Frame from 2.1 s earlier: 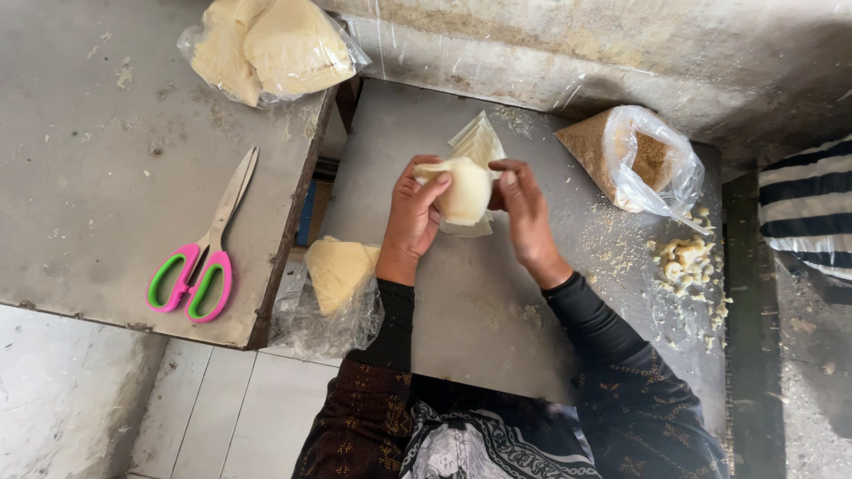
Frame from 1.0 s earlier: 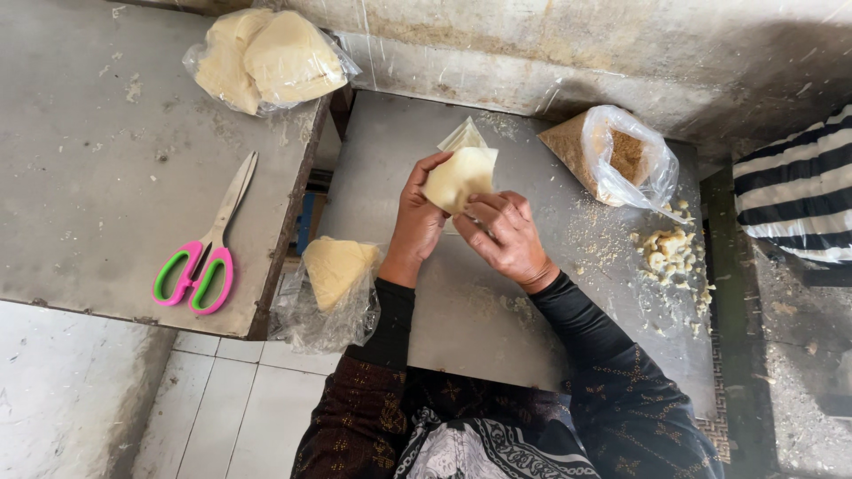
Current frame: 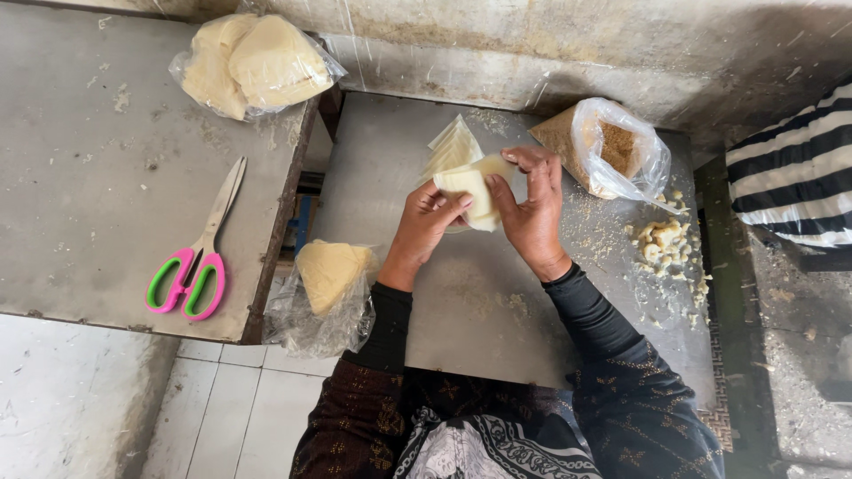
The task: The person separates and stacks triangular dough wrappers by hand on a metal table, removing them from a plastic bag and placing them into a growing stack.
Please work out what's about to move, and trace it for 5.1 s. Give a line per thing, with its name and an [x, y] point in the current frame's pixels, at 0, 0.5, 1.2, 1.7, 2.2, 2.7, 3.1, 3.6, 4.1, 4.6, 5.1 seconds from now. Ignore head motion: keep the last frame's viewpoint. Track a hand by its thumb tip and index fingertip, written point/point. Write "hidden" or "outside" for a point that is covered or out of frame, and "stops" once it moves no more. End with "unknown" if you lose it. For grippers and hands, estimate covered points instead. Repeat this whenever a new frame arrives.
small stack of triangular dough wrappers: [473, 189] [458, 178] [452, 186] [442, 186] [451, 193] [458, 219] [450, 224] [449, 226] [427, 187] [400, 163] [404, 165]
thin triangular dough wrapper: hidden hidden [481, 171] [493, 173] [483, 191] [479, 180] [468, 189] [467, 202] [486, 185] [439, 206] [435, 206]
left hand: [467, 198]/[471, 185] [455, 181]/[464, 180] [451, 182]/[454, 171] [432, 178]/[438, 170] [443, 187]/[434, 157] [463, 203]/[464, 209] [448, 194]/[455, 198] [450, 193]/[454, 202] [411, 167]/[417, 167] [393, 159]/[368, 148] [398, 160]/[388, 155]
right hand: [491, 179]/[508, 159] [464, 201]/[478, 171] [484, 183]/[484, 173] [504, 168]/[499, 160] [495, 187]/[489, 177] [496, 181]/[496, 163] [492, 208]/[476, 189] [484, 204]/[474, 188] [504, 177]/[498, 183] [457, 215]/[453, 205] [448, 223]/[442, 207]

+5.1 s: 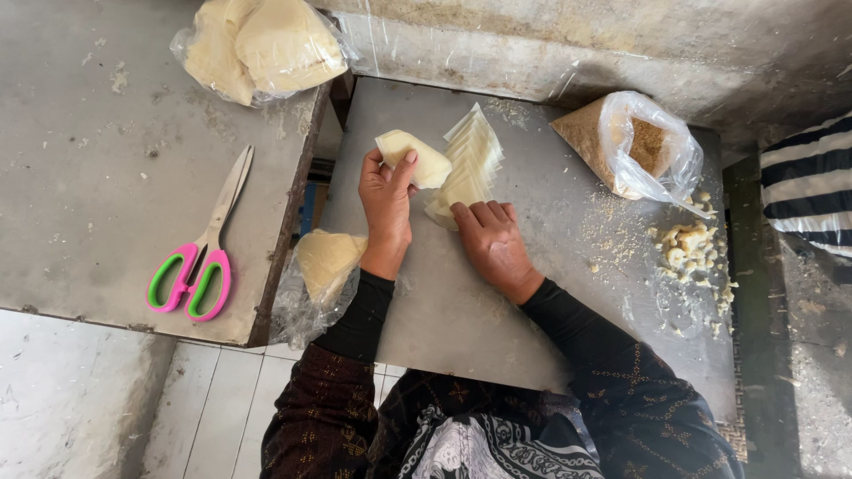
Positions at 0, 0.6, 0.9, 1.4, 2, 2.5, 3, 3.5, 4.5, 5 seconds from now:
small stack of triangular dough wrappers: [417, 160] [417, 160] [419, 161] [421, 162] [457, 173] [467, 182] [462, 194] [435, 180] [410, 168] [417, 168]
thin triangular dough wrapper: [450, 206] [450, 207] [447, 207] [445, 206] [462, 224] [462, 224] [462, 224] [462, 224] hidden hidden
thin triangular dough wrapper: hidden hidden hidden hidden hidden hidden [486, 180] [501, 178] [448, 212] [444, 216]
left hand: [412, 154]/[400, 148] [413, 155]/[400, 150] [413, 156]/[402, 152] [415, 158]/[406, 152] [440, 169]/[452, 165] [459, 183]/[467, 182] [467, 187]/[465, 178] [425, 166]/[423, 158] [395, 156]/[389, 154] [402, 158]/[398, 154]
right hand: [462, 222]/[456, 206] [456, 224]/[453, 215] [455, 228]/[451, 217] [448, 229]/[447, 217] [486, 194]/[491, 179] [467, 209]/[485, 177] [489, 192]/[485, 184] [516, 173]/[513, 163] [458, 237]/[448, 220] [442, 238]/[444, 221]

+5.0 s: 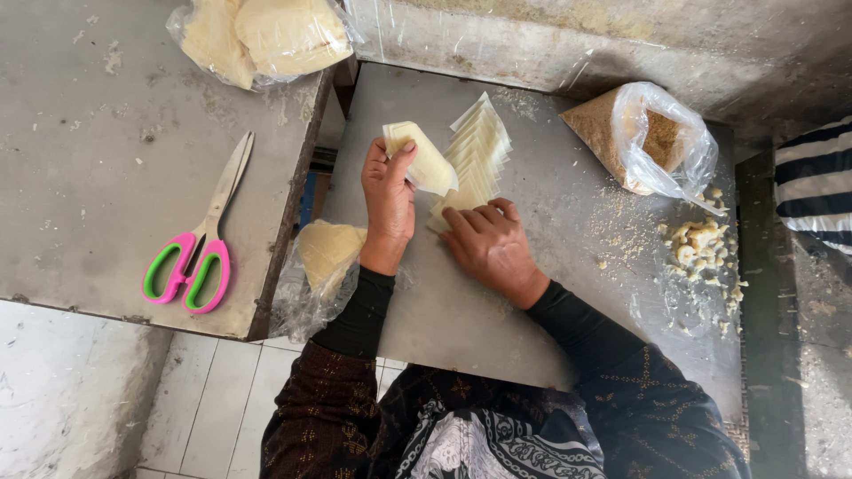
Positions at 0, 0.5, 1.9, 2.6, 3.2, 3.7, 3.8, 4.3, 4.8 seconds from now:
small stack of triangular dough wrappers: [423, 158] [465, 171] [438, 166] [437, 164] [432, 161] stops
thin triangular dough wrapper: [451, 209] [463, 222] [463, 222] [463, 222] hidden hidden hidden hidden hidden
thin triangular dough wrapper: hidden hidden [515, 185] [505, 202] [463, 212] [451, 213] [449, 213] [454, 220] [448, 216]
left hand: [409, 147]/[404, 143] [458, 168]/[461, 166] [425, 149]/[425, 147] [423, 150]/[423, 146] [417, 147]/[418, 143] stops
right hand: [448, 232]/[450, 214] [479, 199]/[492, 172] [509, 185]/[510, 170] [511, 185]/[515, 168] [474, 205]/[473, 186] [459, 241]/[448, 217] [459, 241]/[449, 218] [480, 203]/[480, 195] [457, 242]/[451, 225]

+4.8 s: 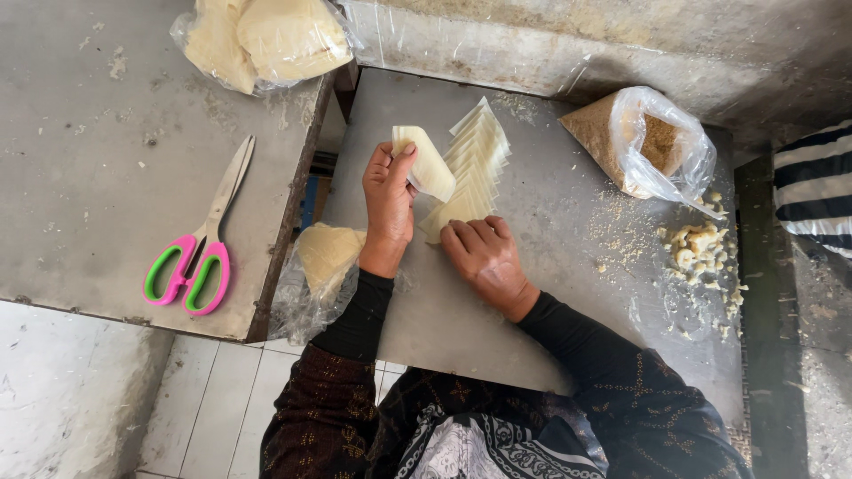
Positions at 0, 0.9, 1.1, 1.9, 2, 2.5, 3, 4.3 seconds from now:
small stack of triangular dough wrappers: [426, 162] [424, 165] [424, 164] [428, 165] [431, 165] [472, 177] [475, 179] [429, 162]
thin triangular dough wrapper: [446, 218] [451, 233] [453, 234] [456, 232] [460, 236] [460, 236] [460, 236] hidden
left hand: [410, 148]/[410, 148] [410, 151]/[412, 149] [409, 150]/[411, 148] [413, 150]/[414, 149] [417, 150]/[417, 148] [458, 169]/[468, 173] [478, 186]/[474, 179] [421, 153]/[419, 152]
right hand: [454, 245]/[449, 227] [489, 224]/[487, 216] [483, 250]/[481, 239] [494, 241]/[493, 231] [498, 231]/[497, 222] [467, 211]/[489, 174] [473, 211]/[495, 177] [462, 250]/[451, 227]

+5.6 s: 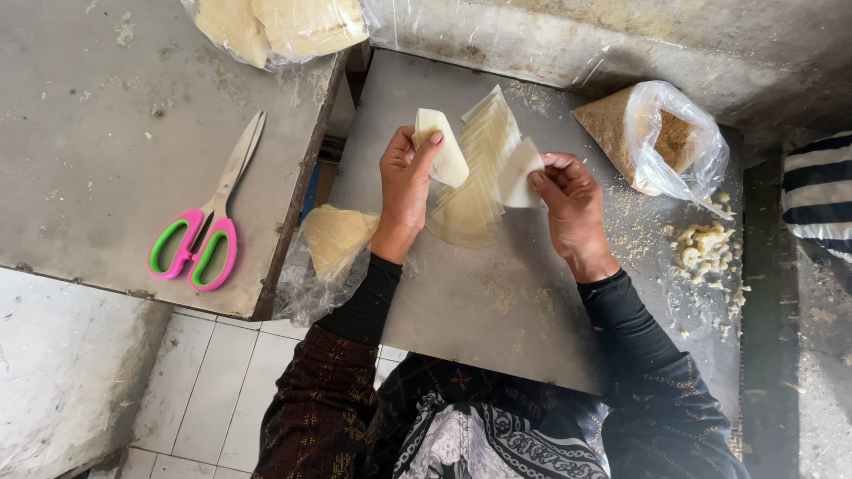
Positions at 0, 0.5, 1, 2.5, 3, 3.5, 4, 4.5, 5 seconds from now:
small stack of triangular dough wrappers: [443, 148] [442, 148] [443, 149] [501, 170] [478, 160] [442, 145] stops
thin triangular dough wrapper: [519, 177] [456, 213] [452, 219] [472, 234] [472, 234] hidden hidden hidden hidden
thin triangular dough wrapper: hidden hidden hidden hidden [524, 172] [453, 221] [490, 194] [511, 186] [453, 222]
left hand: [437, 136]/[435, 134] [436, 135]/[433, 136] [436, 138]/[435, 136] [497, 175]/[498, 172] [471, 157]/[475, 155] [429, 134]/[430, 136] stops
right hand: [535, 177]/[539, 160] [468, 242]/[459, 219] [463, 253]/[452, 232] [507, 195]/[523, 175] [535, 179]/[533, 173] [472, 250]/[458, 227] [523, 187]/[512, 184] [523, 186]/[537, 173] [461, 257]/[447, 235]

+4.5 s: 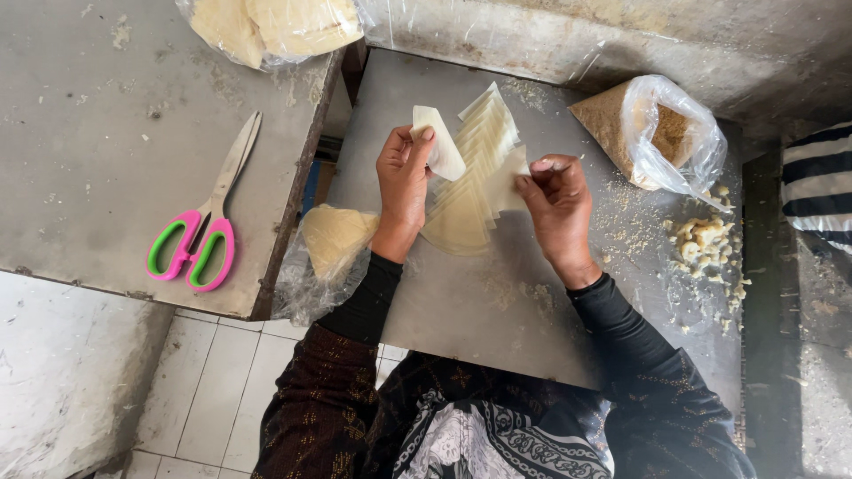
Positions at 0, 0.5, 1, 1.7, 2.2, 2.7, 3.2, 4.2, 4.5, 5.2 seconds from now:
small stack of triangular dough wrappers: [439, 144] [438, 142] [439, 143] [470, 154] [501, 178] [493, 184] [475, 172] [444, 152] stops
thin triangular dough wrapper: [509, 182] [450, 219] [449, 229] [462, 241] [462, 241] [462, 241] [462, 241] hidden hidden hidden
thin triangular dough wrapper: hidden hidden hidden hidden hidden hidden [503, 211] [453, 227] [445, 236] [440, 242]
left hand: [428, 133]/[429, 133] [425, 132]/[426, 132] [426, 133]/[427, 134] [464, 152]/[469, 150] [487, 169]/[497, 178] [489, 182]/[491, 156] [469, 163]/[476, 162] [435, 137]/[429, 125] stops
right hand: [520, 182]/[534, 168] [459, 254]/[445, 232] [455, 264]/[440, 244] [491, 211]/[499, 195] [502, 197]/[514, 167] [503, 212]/[492, 196] [513, 198]/[505, 183] [458, 265]/[435, 232] [453, 269]/[433, 242] [447, 274]/[434, 255]

